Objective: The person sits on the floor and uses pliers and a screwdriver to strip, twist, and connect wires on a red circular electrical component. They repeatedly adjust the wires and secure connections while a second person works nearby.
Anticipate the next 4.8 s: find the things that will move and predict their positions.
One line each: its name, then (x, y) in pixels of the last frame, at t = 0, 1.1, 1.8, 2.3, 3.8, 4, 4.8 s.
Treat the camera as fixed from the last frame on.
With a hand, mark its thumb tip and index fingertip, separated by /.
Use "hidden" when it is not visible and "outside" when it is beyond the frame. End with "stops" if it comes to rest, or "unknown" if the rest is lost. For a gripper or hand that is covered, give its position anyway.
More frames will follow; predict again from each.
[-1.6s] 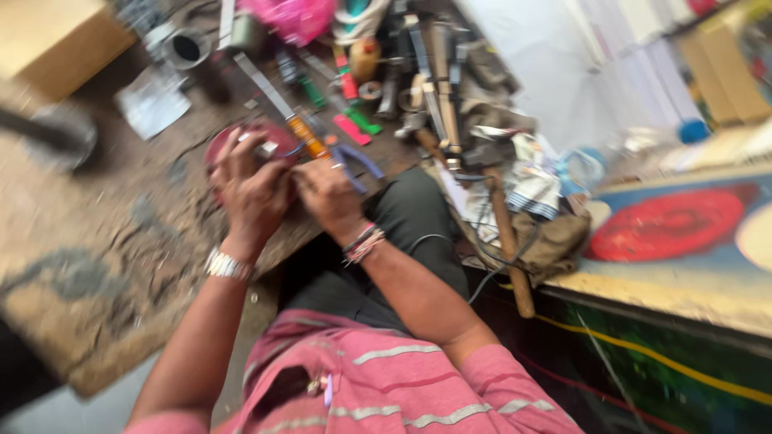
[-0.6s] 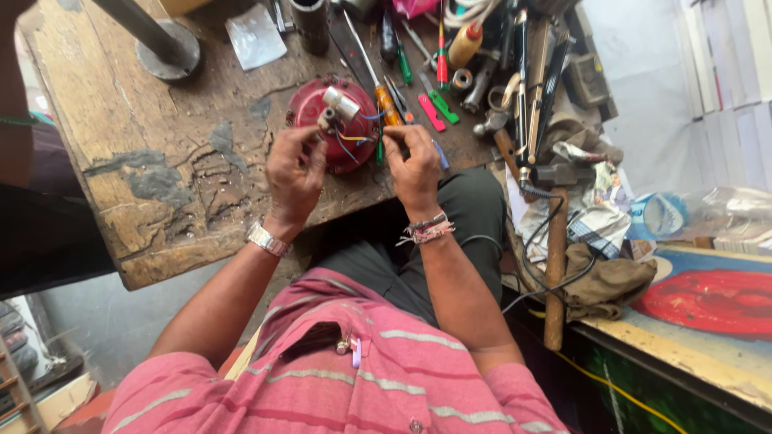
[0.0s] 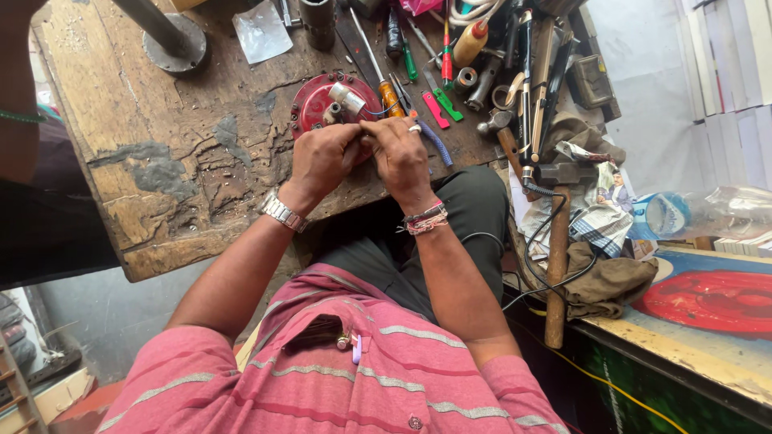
left hand: (364, 141)/(362, 132) (361, 131)/(362, 125) (358, 129)/(356, 124) (362, 134)/(364, 124) (359, 133)/(361, 126) (357, 133)/(360, 126) (325, 128)/(345, 85)
right hand: (368, 136)/(367, 123) (384, 119)/(391, 121) (380, 125)/(385, 112) (370, 125)/(372, 119) (368, 133)/(370, 123) (366, 132)/(369, 125) (385, 146)/(386, 128)

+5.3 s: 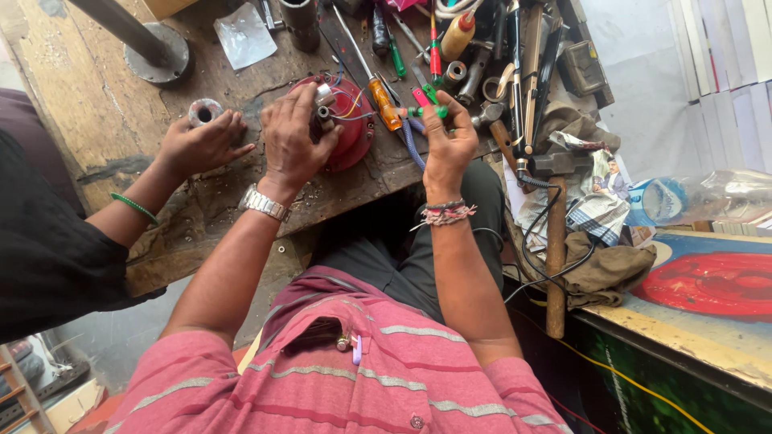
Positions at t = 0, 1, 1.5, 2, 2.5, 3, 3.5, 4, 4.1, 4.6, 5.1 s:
red round motor with capacitor and wires: (330, 123) (368, 92) (362, 92) (363, 94) (362, 94) (360, 93) (365, 75) (364, 65) (363, 65) (363, 66) (359, 77)
small green-handled screwdriver: (422, 112) (407, 76) (397, 81) (386, 101) (382, 101) (389, 90) (436, 86) (428, 86) (428, 87) (426, 89) (422, 90)
left hand: (339, 129)/(314, 82) (363, 100)/(351, 53) (360, 99)/(364, 55) (352, 103)/(366, 61) (352, 102)/(364, 60) (356, 101)/(358, 56) (366, 53)/(356, 18) (365, 39)/(355, 4) (366, 37)/(355, 2) outside/(350, 15) (345, 8)/(344, 21)
right hand: (430, 107)/(441, 93) (379, 65)/(387, 56) (372, 71)/(378, 62) (372, 99)/(370, 90) (369, 99)/(368, 90) (376, 89)/(379, 73) (406, 81)/(412, 72) (401, 79)/(410, 55) (397, 79)/(409, 57) (390, 81)/(406, 57) (389, 87)/(402, 78)

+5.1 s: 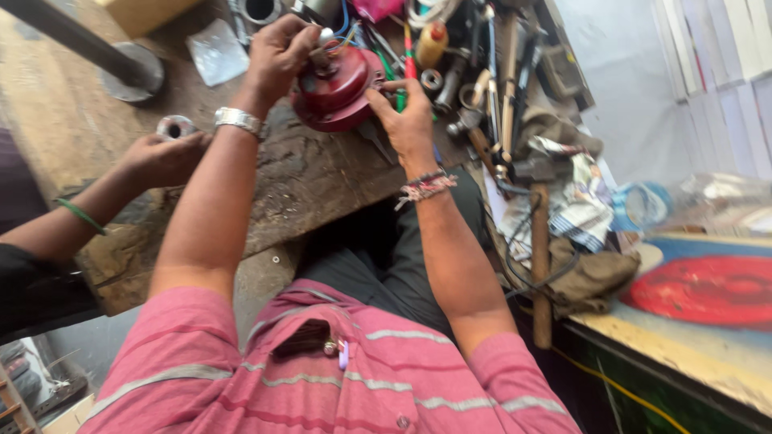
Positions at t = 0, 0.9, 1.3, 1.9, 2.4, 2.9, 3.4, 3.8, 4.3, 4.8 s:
red round motor with capacitor and wires: (338, 88) (339, 112) stops
small green-handled screwdriver: (401, 100) (360, 123) (398, 106) (401, 109) (394, 112) (400, 111) (417, 92) (408, 89) (410, 111) (404, 121)
left hand: (320, 21)/(320, 33) (329, 101)/(329, 78) (324, 98)/(339, 77) (345, 122)/(347, 96) (367, 119)/(361, 112) (319, 87)/(315, 86) (372, 113)/(360, 121) (369, 116)/(364, 123) (368, 118)/(370, 120) (375, 115)/(375, 120)
right hand: (369, 97)/(383, 88) (346, 117)/(348, 110) (384, 105)/(386, 95) (382, 116)/(382, 106) (369, 118)/(372, 115) (379, 109)/(380, 115) (389, 79)/(396, 76) (396, 87)/(400, 82) (384, 111)/(386, 107) (380, 119)/(386, 114)

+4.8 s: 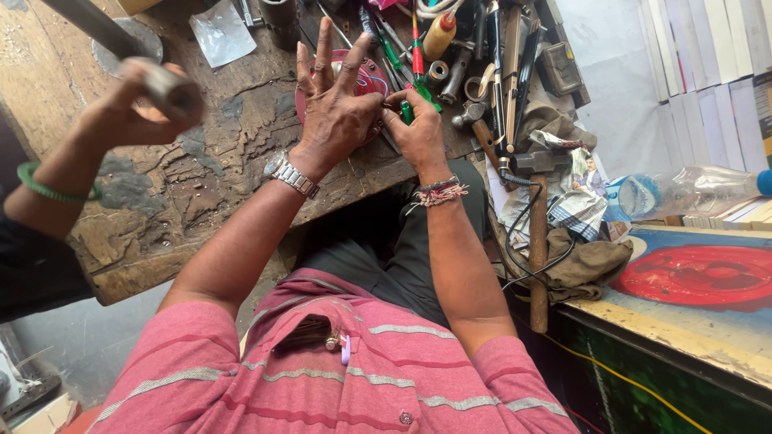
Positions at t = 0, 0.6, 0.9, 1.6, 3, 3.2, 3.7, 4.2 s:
left hand: (379, 104)/(378, 109) (380, 105)/(371, 112) (367, 104)/(371, 97) (383, 100)/(362, 116) (378, 95)/(370, 102) (376, 91)/(371, 100) (375, 91)/(373, 98) (377, 93)/(378, 95)
right hand: (383, 109)/(389, 104) (384, 108)/(386, 107) (390, 99)/(398, 92) (388, 95)/(381, 96) (383, 106)/(390, 90) (386, 102)/(390, 92) (384, 102)/(389, 90) (391, 104)/(389, 84)

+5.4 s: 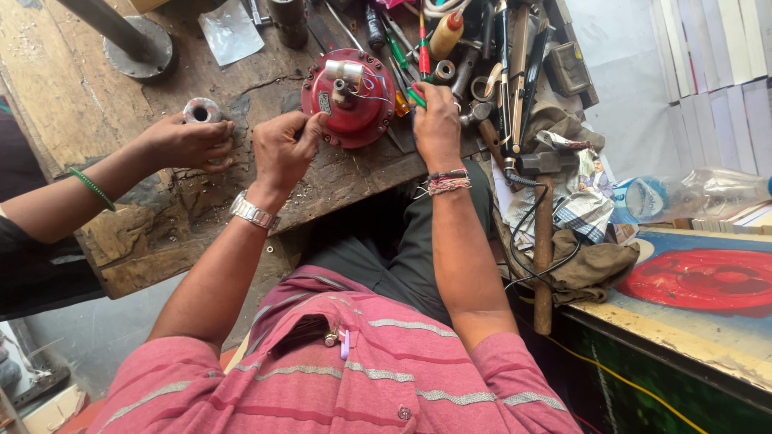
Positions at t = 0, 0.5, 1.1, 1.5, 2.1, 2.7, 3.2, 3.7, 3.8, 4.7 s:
small green-handled screwdriver: (415, 96) (414, 79) stops
roll of black electrical tape: (482, 88) (482, 88) hidden hidden (477, 94) (400, 107) (397, 106) (393, 110) (394, 111) (386, 143)
left hand: (322, 117)/(315, 130) (367, 95)/(362, 95) (364, 105)/(365, 102) (373, 186)/(378, 167) (381, 184)/(383, 165) (401, 132)/(393, 76) (394, 131)/(395, 117) (394, 132)/(395, 117) (393, 134)/(394, 116) (376, 132)/(379, 142)
right hand: (417, 105)/(419, 83) (443, 79)/(445, 68) (470, 84)/(470, 77) (469, 77)/(471, 70) (461, 75)/(479, 71) (425, 104)/(429, 95) (421, 107)/(422, 92) (412, 116)/(416, 105) (413, 117)/(417, 108) (405, 145)/(405, 134)

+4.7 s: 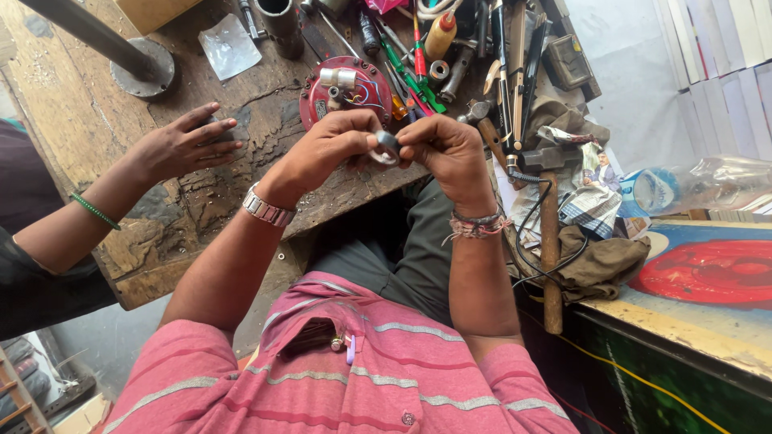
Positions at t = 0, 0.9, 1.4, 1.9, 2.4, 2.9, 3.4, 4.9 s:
roll of black electrical tape: (385, 147) (384, 110) (383, 109) (385, 113) (379, 108) (384, 137) (345, 110) hidden
short strip of black tape: hidden hidden hidden hidden hidden hidden (373, 110) (544, 94)
left hand: (375, 136)/(378, 146) (386, 137)/(383, 112) (386, 135)/(381, 118) (388, 138)/(383, 121) (385, 135)/(374, 119) (389, 160)/(375, 151) (364, 116)/(354, 111) (481, 100)/(487, 65)
right hand: (404, 147)/(404, 136) (411, 120)/(412, 94) (401, 126)/(409, 102) (407, 121)/(405, 108) (402, 126)/(416, 100) (395, 123)/(399, 118) (395, 116)/(391, 104) (540, 117)/(554, 94)

